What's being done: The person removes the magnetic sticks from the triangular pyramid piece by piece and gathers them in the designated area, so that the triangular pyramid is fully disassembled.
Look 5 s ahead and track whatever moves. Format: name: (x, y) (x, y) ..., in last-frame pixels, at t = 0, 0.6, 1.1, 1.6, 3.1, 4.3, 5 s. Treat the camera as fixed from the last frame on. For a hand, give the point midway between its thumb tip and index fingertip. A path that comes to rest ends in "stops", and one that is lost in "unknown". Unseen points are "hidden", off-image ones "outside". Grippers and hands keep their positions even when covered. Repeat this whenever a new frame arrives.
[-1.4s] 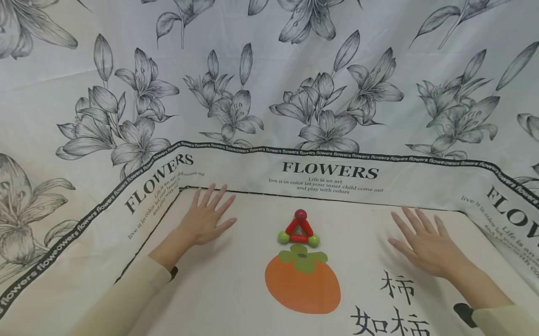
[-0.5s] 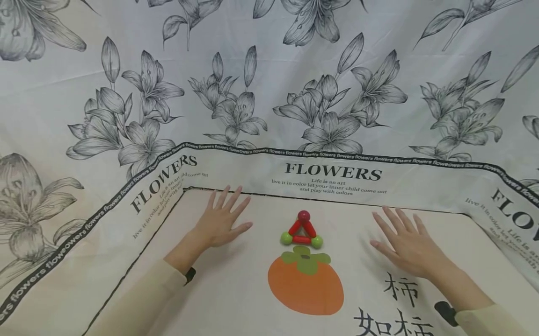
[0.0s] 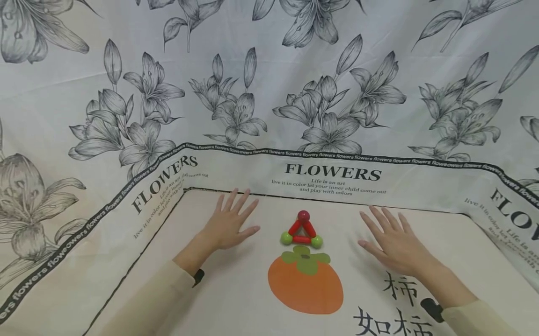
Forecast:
left hand: (266, 213) (277, 217) (286, 217) (293, 213) (316, 216) (313, 214) (307, 210)
right hand: (368, 226) (354, 227) (342, 229) (332, 229) (313, 228) (315, 229) (323, 231)

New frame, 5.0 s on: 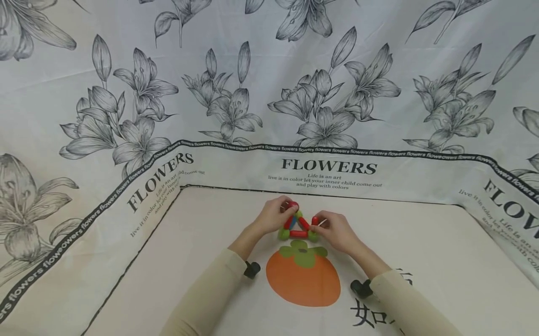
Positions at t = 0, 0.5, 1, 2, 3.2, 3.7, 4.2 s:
dark red magnetic ball: (293, 206) (287, 208) (278, 213) (265, 224) stops
red magnetic stick: (287, 222) (285, 225) (282, 228) (276, 234) stops
red magnetic stick: (315, 222) (322, 224) (323, 224) (328, 227) (328, 231) (327, 231) hidden
green magnetic ball: (284, 233) (284, 240) (287, 243) stops
green magnetic ball: (298, 215) (295, 216) (289, 219) stops
left hand: (304, 205) (297, 208) (288, 213) (276, 224) (273, 228) stops
right hand: (319, 225) (325, 228) (327, 227) (331, 229) (332, 234) (332, 231) (321, 224)

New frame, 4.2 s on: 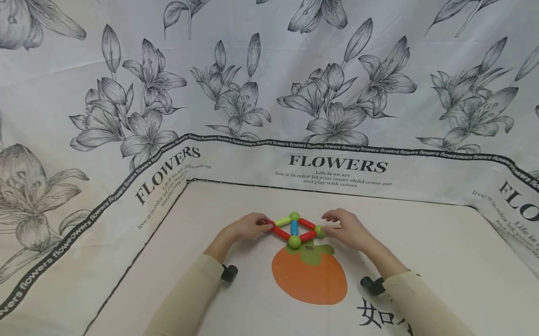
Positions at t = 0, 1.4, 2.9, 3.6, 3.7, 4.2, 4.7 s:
right hand: (329, 223) (289, 231) (288, 236) (289, 228) (290, 224) stops

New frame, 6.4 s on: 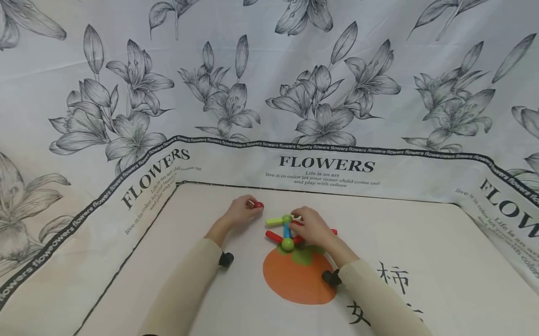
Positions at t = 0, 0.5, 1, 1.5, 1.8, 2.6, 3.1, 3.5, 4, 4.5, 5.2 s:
lime green magnetic stick: (274, 222) (274, 222) (274, 222) (274, 222) (274, 222) (275, 221) (271, 222) (248, 215) (227, 213) (217, 213) (216, 215)
left hand: (269, 207) (276, 199) (275, 200) (269, 205) (270, 211) (280, 224) (274, 223) (254, 216) (232, 214) (223, 216) (232, 216)

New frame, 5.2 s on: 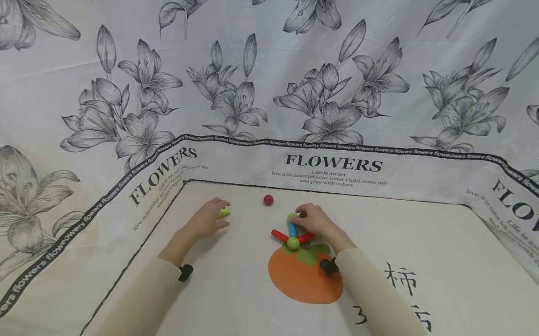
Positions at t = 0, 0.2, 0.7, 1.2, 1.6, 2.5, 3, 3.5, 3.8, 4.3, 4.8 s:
red magnetic stick: (280, 235) (280, 235) (280, 236) (280, 234) (280, 232) (240, 225) (212, 226) stops
left hand: (239, 214) (261, 226) (287, 236) (287, 237) (286, 237) (247, 231) (219, 229) (216, 226) (215, 225) (228, 222) (266, 234)
right hand: (301, 215) (302, 216) (298, 242) (298, 243) (298, 244) (299, 244) (299, 243) (299, 243) (304, 241) (318, 237) (319, 234)

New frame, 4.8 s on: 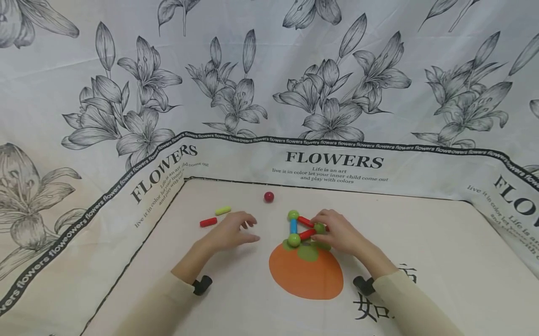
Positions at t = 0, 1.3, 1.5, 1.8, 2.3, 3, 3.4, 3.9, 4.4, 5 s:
green magnetic ball: (294, 240) (290, 234) (290, 234) (289, 235) (285, 233) (285, 232) (286, 237) (274, 224) (284, 208) (287, 199)
green magnetic ball: (320, 228) hidden hidden hidden hidden (322, 242) stops
green magnetic ball: (294, 216) (300, 215) (301, 215) (301, 217) (302, 217) hidden hidden hidden (306, 218) (305, 218)
left hand: (266, 231) (300, 237) (301, 236) (298, 235) (296, 235) (297, 234) (298, 238) (286, 225) (294, 209) (295, 199)
right hand: (319, 231) (308, 238) (307, 238) (308, 240) (307, 234) (300, 228) (301, 225) (302, 227) (310, 216) (313, 216)

